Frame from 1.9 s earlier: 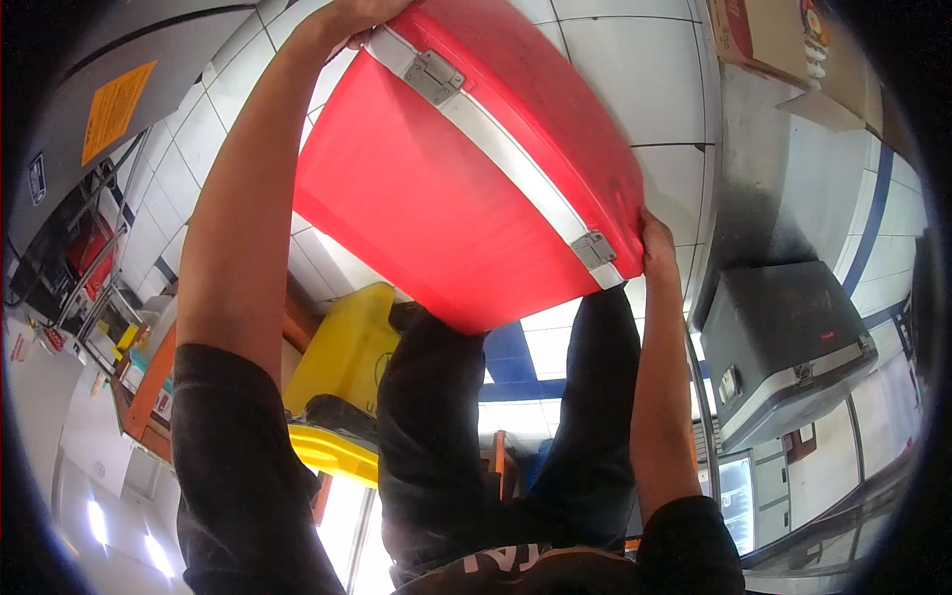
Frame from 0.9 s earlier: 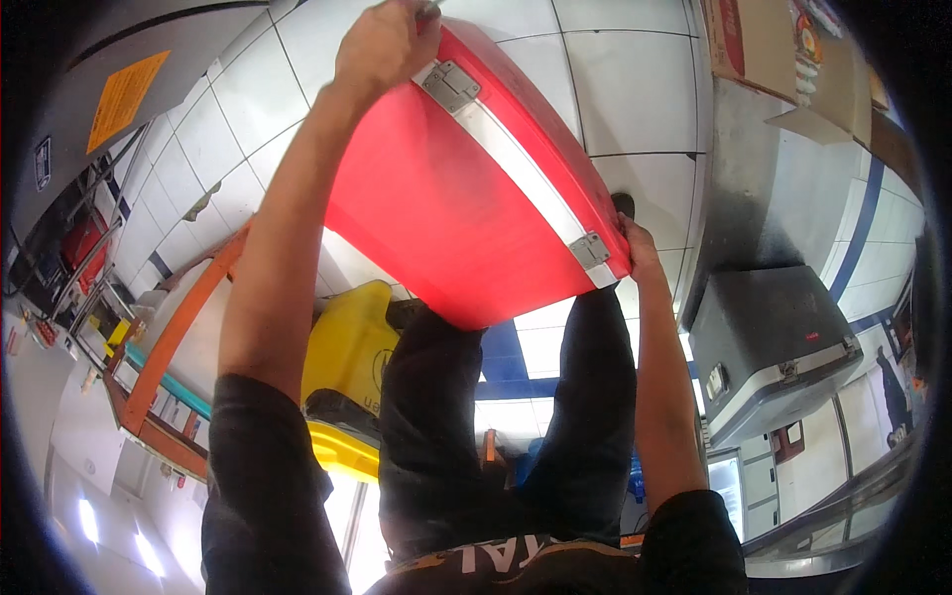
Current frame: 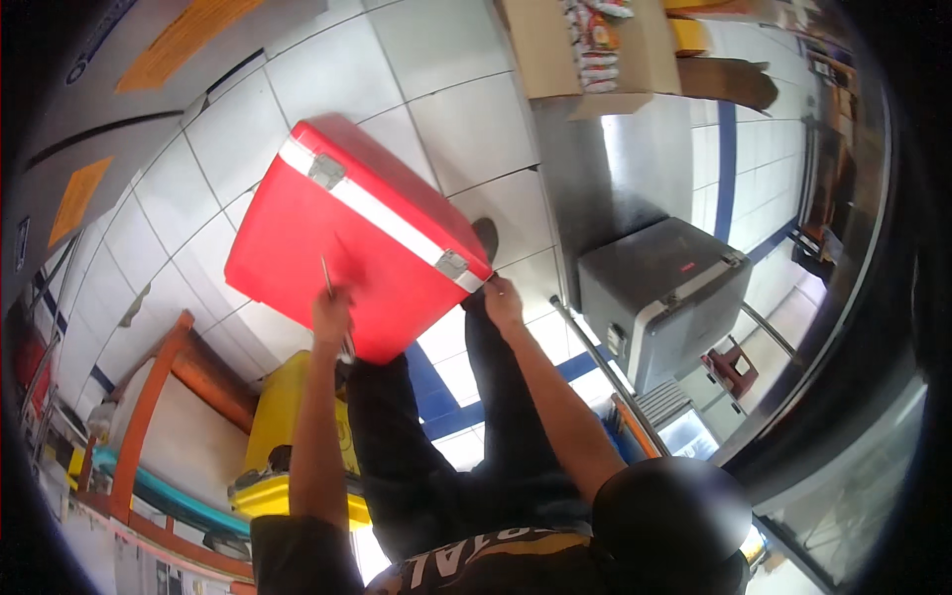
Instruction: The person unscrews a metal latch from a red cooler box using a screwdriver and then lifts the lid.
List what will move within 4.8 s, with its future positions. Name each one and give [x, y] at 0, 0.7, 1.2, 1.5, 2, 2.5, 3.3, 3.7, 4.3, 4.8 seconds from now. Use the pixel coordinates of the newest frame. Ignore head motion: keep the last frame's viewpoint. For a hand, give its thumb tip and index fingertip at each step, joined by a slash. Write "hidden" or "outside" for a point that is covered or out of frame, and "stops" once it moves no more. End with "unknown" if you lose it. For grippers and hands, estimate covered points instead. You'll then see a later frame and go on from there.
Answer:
stars-and-stripes handled screwdriver: [336, 308] [411, 482] [463, 583] [526, 549] [589, 543] [667, 551] [673, 501] [679, 499] [687, 495] [692, 496]
red and black bit driver: hidden hidden hidden hidden hidden hidden [661, 505] [659, 506] [674, 500] [683, 497]
left hand: [345, 285]/[348, 294] [433, 477]/[421, 487] [496, 572]/[474, 576] [533, 554]/[517, 543] [594, 544]/[579, 542] [672, 554]/[669, 554] [666, 504]/[669, 500] [665, 503]/[668, 500] [679, 500]/[679, 494] [685, 499]/[684, 494]
right hand: [491, 279]/[490, 279] [483, 451]/[462, 438] [524, 568]/[523, 556] [557, 591]/[552, 586] [591, 571]/[595, 559] [595, 566]/[596, 562] [623, 534]/[624, 533] [632, 523]/[634, 522] [629, 522]/[631, 523] [642, 514]/[643, 513]

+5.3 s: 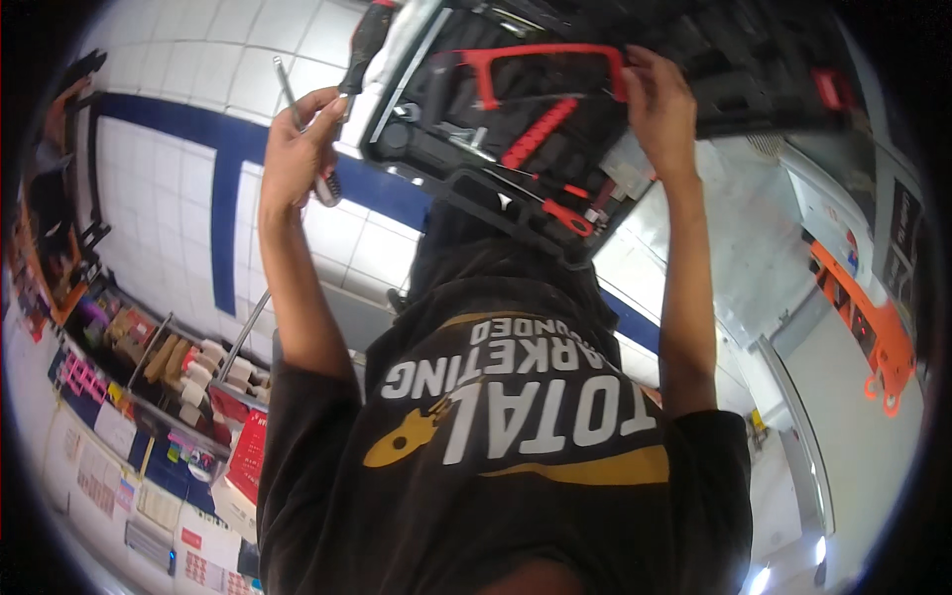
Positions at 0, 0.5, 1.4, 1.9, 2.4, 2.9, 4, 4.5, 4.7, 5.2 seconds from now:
stars-and-stripes handled screwdriver: [308, 137] [414, 122] [517, 165] [525, 167] [555, 161] [513, 172] [496, 172] [484, 172] [482, 172] [486, 182]
red and black bit driver: [361, 59] [478, 112] [484, 124] stops
clear plastic screw organizer box: [631, 164] [630, 152] [594, 162] [580, 160] [592, 160] [606, 169] [602, 168] [609, 172] stops
left hand: [345, 100]/[349, 102] [442, 146]/[440, 135] [547, 163]/[546, 162] [541, 163]/[540, 154] [595, 186]/[550, 163] [552, 158]/[535, 173] [535, 146]/[531, 157] [528, 145]/[521, 160] [526, 147]/[518, 167] [531, 154]/[525, 174]
right hand: [625, 76]/[633, 57] [613, 186]/[665, 128] [597, 189]/[636, 153] [598, 172]/[593, 166] [596, 179]/[594, 167] [610, 176]/[616, 171] [596, 177]/[601, 172] [624, 180]/[626, 178] [607, 173]/[613, 170] [621, 156]/[627, 156]

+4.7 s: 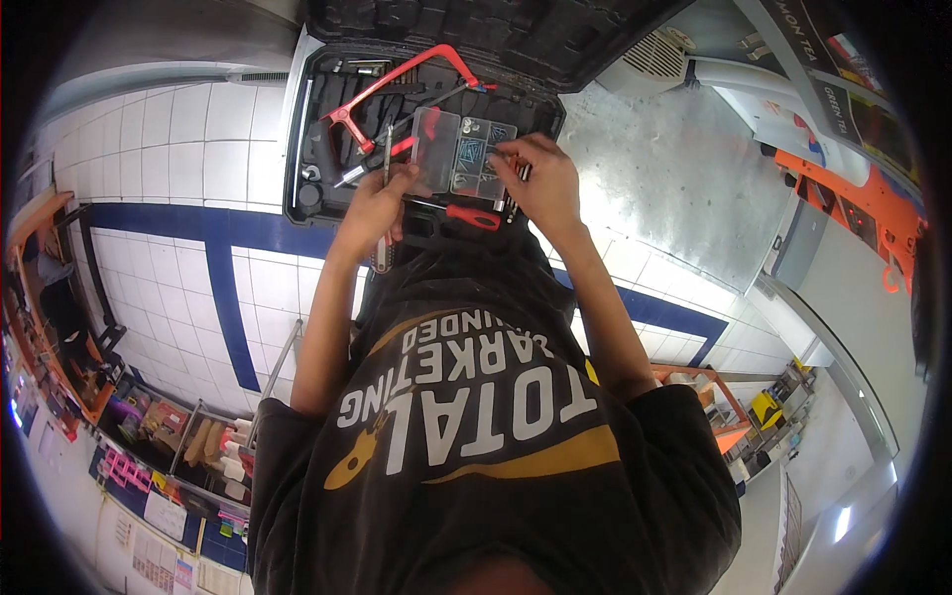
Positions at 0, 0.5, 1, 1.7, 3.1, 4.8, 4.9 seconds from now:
stars-and-stripes handled screwdriver: [384, 201] [390, 208] [488, 322] [522, 482] [488, 495] hidden hidden
small metal screw: hidden [521, 147] [480, 210] [487, 477] [473, 482] hidden hidden
left hand: [412, 166]/[418, 186] [418, 170]/[426, 189] [502, 311]/[500, 289] [524, 486]/[520, 474] [484, 496]/[483, 491] [459, 473]/[461, 472] [458, 473]/[460, 472]
right hand: [501, 161]/[507, 156] [513, 140]/[520, 138] [495, 204]/[474, 200] [481, 481]/[483, 475] [472, 483]/[474, 481] [457, 462]/[458, 462] [455, 465]/[458, 466]

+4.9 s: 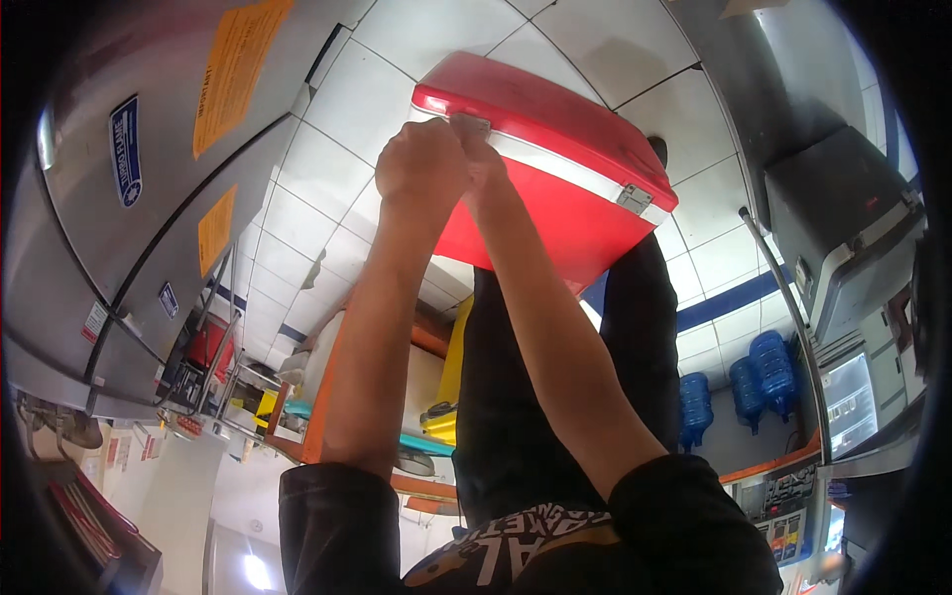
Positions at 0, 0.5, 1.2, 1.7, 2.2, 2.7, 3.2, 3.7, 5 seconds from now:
stars-and-stripes handled screwdriver: hidden [428, 148] [414, 147] [422, 146] [428, 137] [443, 141] [427, 143] [427, 147] [470, 118]
small metal screw: hidden [453, 122] [455, 121] [461, 119] [469, 116] [484, 114] [465, 120] [466, 124] hidden
left hand: [450, 151]/[442, 151] [444, 141]/[426, 153] [421, 154]/[407, 158] [429, 152]/[412, 142] [431, 150]/[412, 129] [466, 132]/[437, 140] [418, 160]/[400, 142] [437, 155]/[412, 146] [446, 141]/[433, 148]
right hand: [456, 115]/[454, 135] [459, 107]/[441, 113] [441, 128]/[416, 134] [443, 126]/[425, 136] [434, 118]/[425, 128] [455, 119]/[443, 133] [437, 126]/[426, 128] [433, 130]/[419, 133] [466, 122]/[499, 105]

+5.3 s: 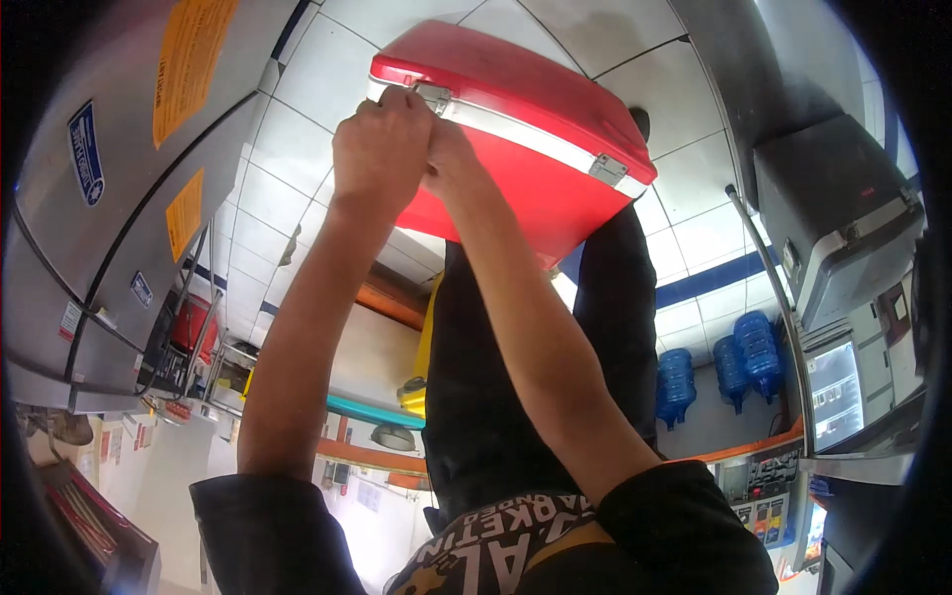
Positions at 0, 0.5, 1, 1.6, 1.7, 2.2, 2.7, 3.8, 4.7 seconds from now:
red cooler box: [509, 141] [509, 141] [491, 141] [473, 144] [476, 145] [461, 147] [487, 150] [483, 149] [482, 142]
stars-and-stripes handled screwdriver: [409, 104] [388, 129] [387, 133] [386, 149] [383, 151] [383, 159] [394, 219] [406, 241] [397, 245]
small metal screw: hidden [418, 91] [410, 88] [392, 96] [392, 99] [394, 107] [415, 149] [419, 174] [420, 175]
left hand: [395, 142]/[401, 119] [391, 125]/[394, 149] [382, 144]/[383, 152] [386, 173]/[376, 159] [383, 176]/[372, 163] [381, 181]/[371, 199] [391, 245]/[383, 237] [396, 261]/[415, 252] [380, 263]/[405, 263]
right hand: [411, 101]/[393, 109] [408, 107]/[408, 118] [478, 36]/[496, 39] [416, 28]/[430, 39] [419, 29]/[434, 40] [408, 33]/[427, 43] [418, 40]/[452, 38] [390, 89]/[395, 74] [375, 111]/[397, 117]

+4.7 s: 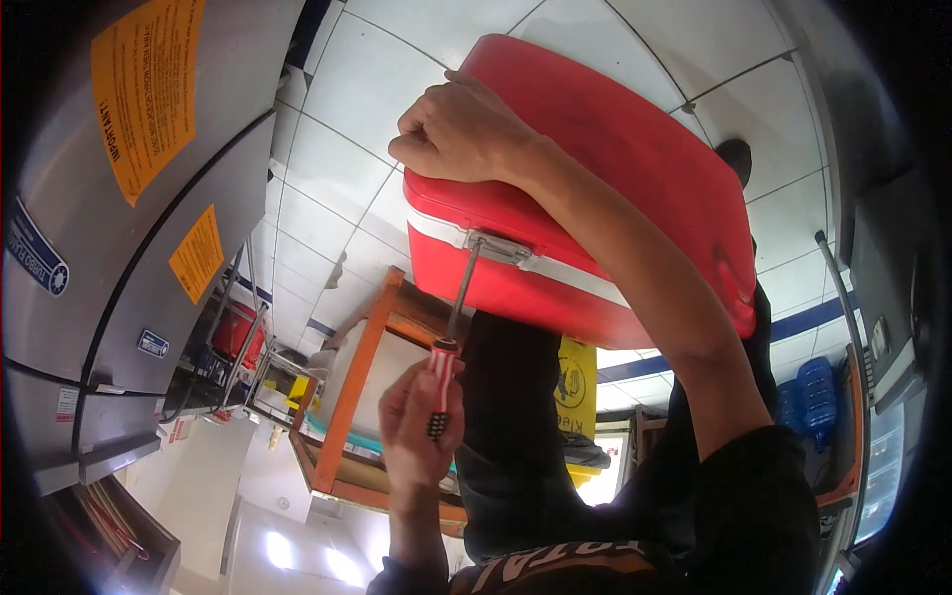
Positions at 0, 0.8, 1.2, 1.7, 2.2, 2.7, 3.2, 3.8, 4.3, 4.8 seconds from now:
red cooler box: [577, 198] [587, 209] [587, 212] [595, 215] [600, 217] stops
stars-and-stripes handled screwdriver: [446, 345] [453, 341] [455, 349] [450, 340] [443, 342] [459, 339] [466, 340] [458, 335] [468, 339] [454, 340]
small metal screw: [480, 239] [484, 245] [483, 253] [488, 252] stops
left hand: [422, 374]/[457, 367] [452, 375]/[440, 383] [453, 371]/[442, 373] [458, 355]/[433, 360] [400, 365]/[412, 328] [469, 371]/[454, 372] [467, 370]/[458, 382] [429, 336]/[444, 349] [471, 364]/[462, 340] [454, 358]/[428, 335]
right hand: [411, 139]/[444, 146] [410, 140]/[433, 152] [403, 140]/[426, 153] [408, 124]/[427, 138] [414, 125]/[434, 139] [414, 128]/[431, 140] [413, 130]/[434, 145] [417, 129]/[437, 143] [418, 134]/[433, 146] [411, 131]/[428, 145]

